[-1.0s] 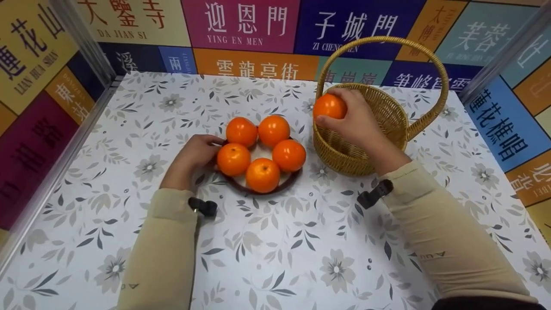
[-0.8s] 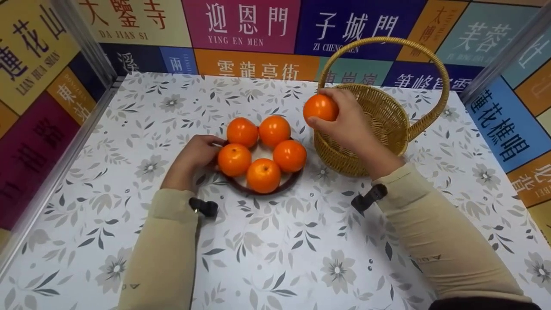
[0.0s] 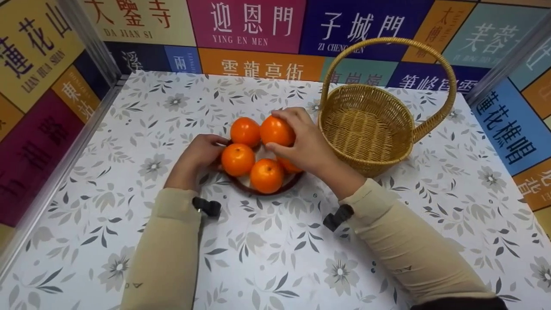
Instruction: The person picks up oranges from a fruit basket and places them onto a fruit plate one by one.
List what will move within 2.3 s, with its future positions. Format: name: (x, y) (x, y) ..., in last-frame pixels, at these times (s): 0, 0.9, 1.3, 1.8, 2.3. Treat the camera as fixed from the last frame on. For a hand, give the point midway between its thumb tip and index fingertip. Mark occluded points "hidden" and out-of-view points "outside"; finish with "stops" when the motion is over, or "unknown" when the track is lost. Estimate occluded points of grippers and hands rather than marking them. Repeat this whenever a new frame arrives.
round orange: (276, 133) (265, 141) stops
right hand: (275, 125) (263, 134) (262, 134) (261, 134) (274, 135)

